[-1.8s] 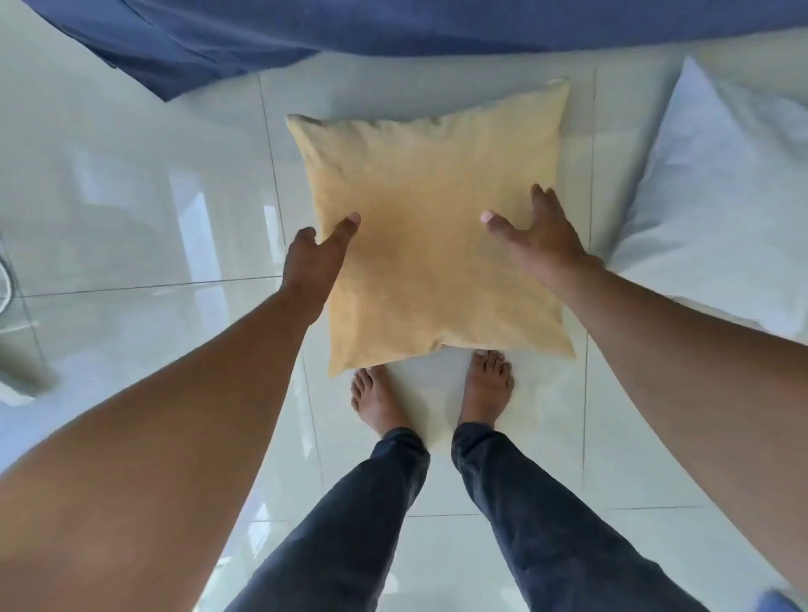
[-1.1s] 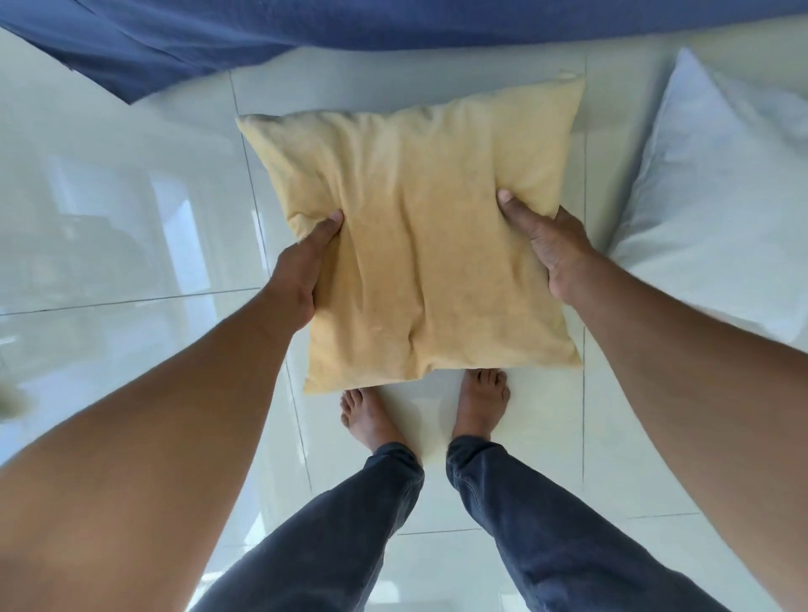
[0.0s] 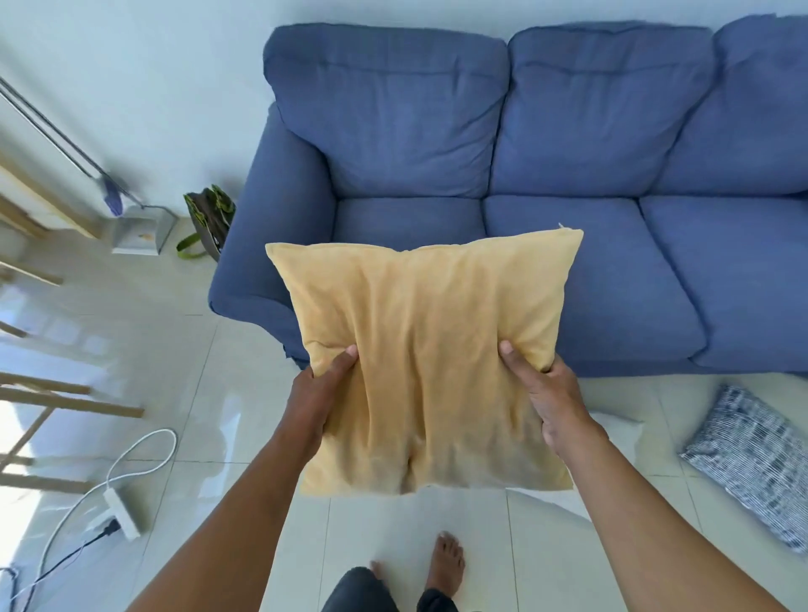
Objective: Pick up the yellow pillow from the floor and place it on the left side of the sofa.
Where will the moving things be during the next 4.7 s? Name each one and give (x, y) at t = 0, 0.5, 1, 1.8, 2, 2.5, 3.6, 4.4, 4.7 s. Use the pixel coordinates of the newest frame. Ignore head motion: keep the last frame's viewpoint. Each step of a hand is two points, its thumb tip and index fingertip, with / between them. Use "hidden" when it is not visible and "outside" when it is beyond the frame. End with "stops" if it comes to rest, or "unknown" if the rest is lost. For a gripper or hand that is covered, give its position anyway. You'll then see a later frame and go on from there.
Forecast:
yellow pillow: (429, 366) (427, 313) (413, 217) (422, 174) (424, 180) (420, 189) (422, 199) (407, 202) (407, 202)
left hand: (355, 345)/(345, 353) (343, 281)/(338, 291) (313, 151)/(309, 168) (353, 77)/(344, 97) (372, 94)/(358, 100) (379, 142)/(365, 136) (355, 88)/(353, 92) (339, 87)/(333, 96) (412, 108)/(408, 110)
right hand: (500, 345)/(508, 341) (502, 286)/(510, 281) (443, 143)/(467, 157) (459, 75)/(480, 94) (464, 104)/(480, 105) (450, 149)/(463, 141) (479, 79)/(482, 82) (495, 90)/(495, 98) (506, 127)/(524, 129)

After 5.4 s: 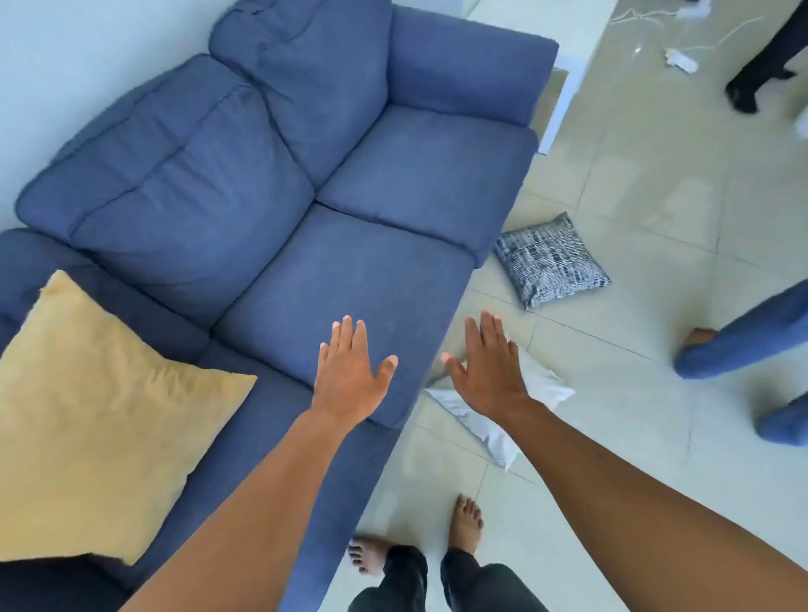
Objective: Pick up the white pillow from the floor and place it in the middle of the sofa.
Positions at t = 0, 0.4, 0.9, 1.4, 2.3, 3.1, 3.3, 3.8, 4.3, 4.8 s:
white pillow: (508, 406) (508, 406) (508, 406) (508, 406) (517, 374) (513, 290) (469, 255) (367, 214) (308, 233) (286, 256)
left hand: (390, 353)/(353, 318) (486, 356)/(460, 321) (496, 349)/(480, 330) (489, 358)/(476, 350) (497, 343)/(495, 341) (470, 253)/(464, 247) (416, 225)/(409, 219) (300, 183)/(292, 183) (245, 195)/(239, 209) (240, 234)/(225, 243)
right hand: (448, 350)/(472, 317) (540, 363)/(568, 341) (544, 366)/(569, 361) (526, 393)/(546, 395) (564, 356)/(570, 369) (584, 244)/(591, 244) (531, 200)/(539, 196) (405, 129)/(418, 129) (329, 129)/(331, 123) (301, 165)/(298, 155)

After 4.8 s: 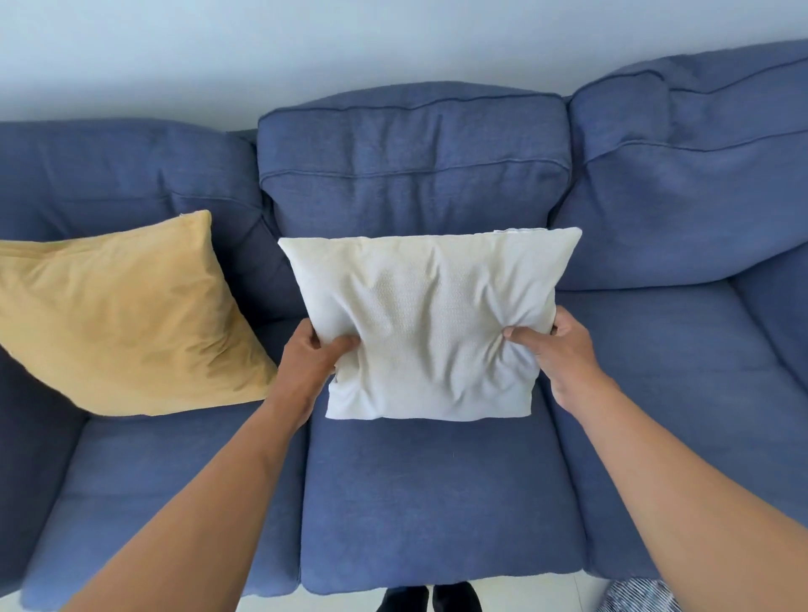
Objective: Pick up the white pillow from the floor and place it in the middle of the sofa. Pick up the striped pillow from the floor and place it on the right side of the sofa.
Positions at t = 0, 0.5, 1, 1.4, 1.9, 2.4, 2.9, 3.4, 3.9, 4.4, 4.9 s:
white pillow: (429, 328) (425, 301) (424, 298) (425, 296) (421, 296) stops
left hand: (356, 341)/(343, 325) (362, 314)/(349, 299) (354, 286)/(340, 273) (339, 258)/(332, 258) (344, 270)/(336, 279) (455, 324)/(432, 294) (623, 440)/(605, 377) outside outside outside outside/(756, 604)
right hand: (503, 334)/(520, 313) (481, 301)/(495, 282) (493, 262)/(498, 259) (508, 237)/(515, 240) (511, 247)/(512, 256) (560, 321)/(586, 301) (696, 489)/(763, 470) outside outside outside outside

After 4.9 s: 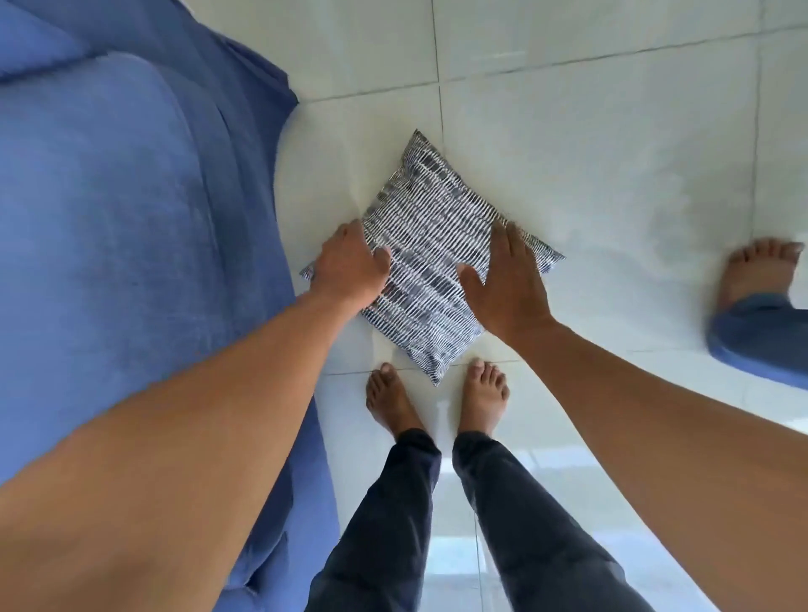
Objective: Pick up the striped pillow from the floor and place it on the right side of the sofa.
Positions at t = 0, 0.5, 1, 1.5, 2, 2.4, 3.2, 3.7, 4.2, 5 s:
black and white striped pillow: (429, 252) (434, 247) (437, 267) (429, 242) hidden hidden hidden outside outside outside
left hand: (381, 244)/(354, 225) (385, 202)/(366, 209) (378, 253)/(385, 262) (290, 231)/(321, 246) unknown
right hand: (466, 267)/(502, 229) (477, 266)/(513, 263) (484, 237)/(500, 253) (530, 153)/(548, 173) unknown

